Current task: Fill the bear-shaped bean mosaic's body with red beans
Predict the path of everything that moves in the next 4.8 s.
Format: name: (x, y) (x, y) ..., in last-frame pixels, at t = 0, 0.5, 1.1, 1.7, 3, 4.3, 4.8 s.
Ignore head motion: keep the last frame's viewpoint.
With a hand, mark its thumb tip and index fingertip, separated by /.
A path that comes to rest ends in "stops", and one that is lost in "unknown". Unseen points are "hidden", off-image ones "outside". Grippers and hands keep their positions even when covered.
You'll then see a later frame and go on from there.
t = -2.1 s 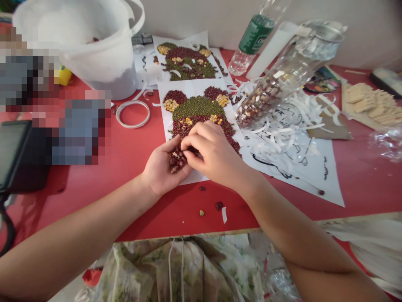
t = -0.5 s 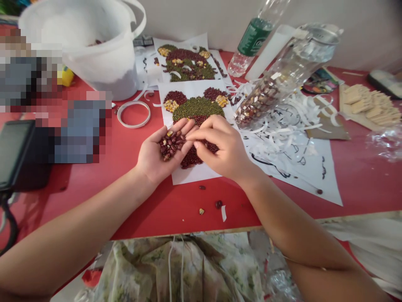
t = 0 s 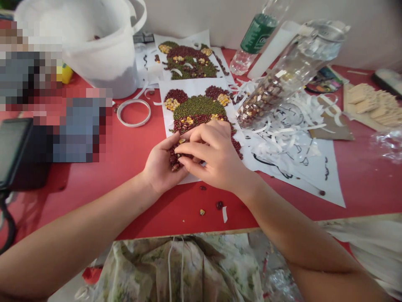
handful of red beans: (177, 157) (177, 162) (176, 163) (161, 134) (176, 163) (164, 137) (165, 138)
left hand: (180, 136)/(189, 136) (182, 136)/(184, 140) (178, 137)/(185, 141) (155, 116)/(167, 105) (179, 138)/(183, 144) (157, 120)/(171, 110) (158, 121)/(172, 111)
right hand: (179, 152)/(175, 154) (178, 149)/(180, 159) (180, 146)/(178, 156) (188, 147)/(184, 151) (178, 152)/(174, 154) (188, 147)/(184, 151) (190, 148)/(188, 154)

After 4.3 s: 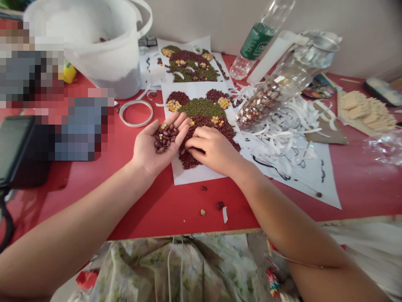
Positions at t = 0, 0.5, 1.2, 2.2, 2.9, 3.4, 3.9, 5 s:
handful of red beans: (165, 138) (166, 138) (164, 137) (179, 154) (180, 164) (153, 127) stops
left hand: (160, 121)/(173, 111) (160, 121)/(174, 112) (159, 120)/(171, 111) (177, 134)/(192, 128) (184, 142)/(190, 142) (146, 112)/(156, 100) (147, 113)/(158, 101) (149, 113)/(159, 102)
right hand: (189, 147)/(185, 152) (191, 149)/(189, 155) (195, 150)/(185, 154) (193, 143)/(188, 147) (183, 145)/(181, 152) (192, 144)/(190, 145) (186, 144)/(182, 150) (184, 150)/(192, 137)

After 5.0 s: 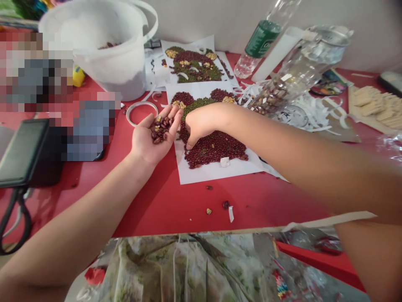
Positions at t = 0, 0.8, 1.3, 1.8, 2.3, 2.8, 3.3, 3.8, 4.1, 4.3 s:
handful of red beans: (161, 129) (166, 133) (189, 158) (189, 163) (171, 136) (164, 133) stops
left hand: (155, 114)/(164, 103) (159, 116)/(171, 106) (189, 138)/(202, 134) (192, 140)/(202, 137) (160, 117)/(180, 111) (153, 116)/(170, 107) (154, 117)/(171, 109) stops
right hand: (189, 150)/(198, 137) (188, 134)/(195, 137) (209, 144)/(201, 149) (189, 147)/(192, 156) (202, 131)/(195, 136) (195, 146)/(193, 154) (192, 147)/(190, 151) (194, 146)/(191, 151) (193, 146)/(194, 151) (193, 147)/(197, 152)

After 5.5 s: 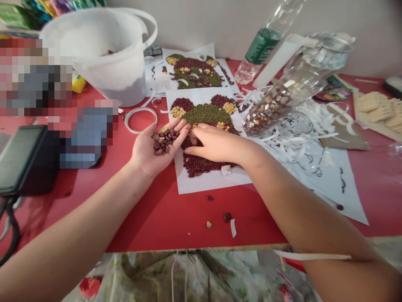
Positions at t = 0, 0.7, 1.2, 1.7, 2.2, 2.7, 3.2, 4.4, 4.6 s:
handful of red beans: (165, 141) (165, 142) (175, 153) (174, 161) (175, 166) (168, 142) (161, 137) stops
left hand: (156, 123)/(174, 117) (157, 123)/(173, 118) (170, 133)/(183, 126) (173, 135)/(179, 137) (178, 139)/(182, 144) (160, 124)/(177, 114) (152, 120)/(166, 109) (152, 121)/(166, 113) (153, 121)/(166, 112)
right hand: (186, 149)/(191, 145) (192, 144)/(200, 141) (193, 142)/(183, 146) (182, 150)/(178, 160) (181, 159)/(185, 164) (199, 142)/(200, 145) (191, 156)/(191, 161) (188, 152)/(187, 156) (185, 152)/(187, 153)

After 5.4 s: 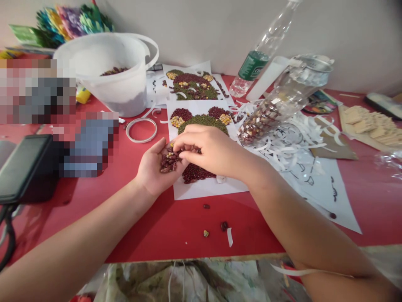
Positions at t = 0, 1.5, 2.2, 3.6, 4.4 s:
handful of red beans: (170, 159) (165, 149) (163, 148) (164, 149) (167, 153)
left hand: (165, 140)/(176, 135) (158, 134)/(172, 124) (157, 132)/(171, 124) (158, 134)/(169, 126) (162, 137)/(173, 130)
right hand: (184, 153)/(178, 157) (189, 160)/(191, 167) (188, 160)/(188, 167) (193, 170)/(181, 167) (200, 162)/(189, 160)

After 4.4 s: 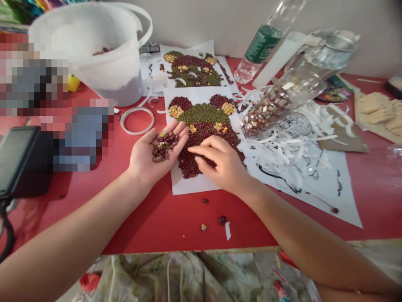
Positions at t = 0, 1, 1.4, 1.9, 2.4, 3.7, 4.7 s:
handful of red beans: (164, 146) (179, 163) (176, 156) (158, 138) (158, 139) (160, 141) (177, 161)
left hand: (158, 128)/(171, 120) (178, 139)/(197, 132) (169, 132)/(191, 127) (150, 120)/(166, 110) (152, 122)/(167, 112) (153, 124)/(164, 114) (176, 140)/(194, 132)
right hand: (199, 155)/(187, 153) (186, 168)/(184, 172) (197, 153)/(196, 157) (193, 151)/(191, 156) (191, 153)/(191, 157) (197, 153)/(189, 156) (185, 163)/(180, 164)

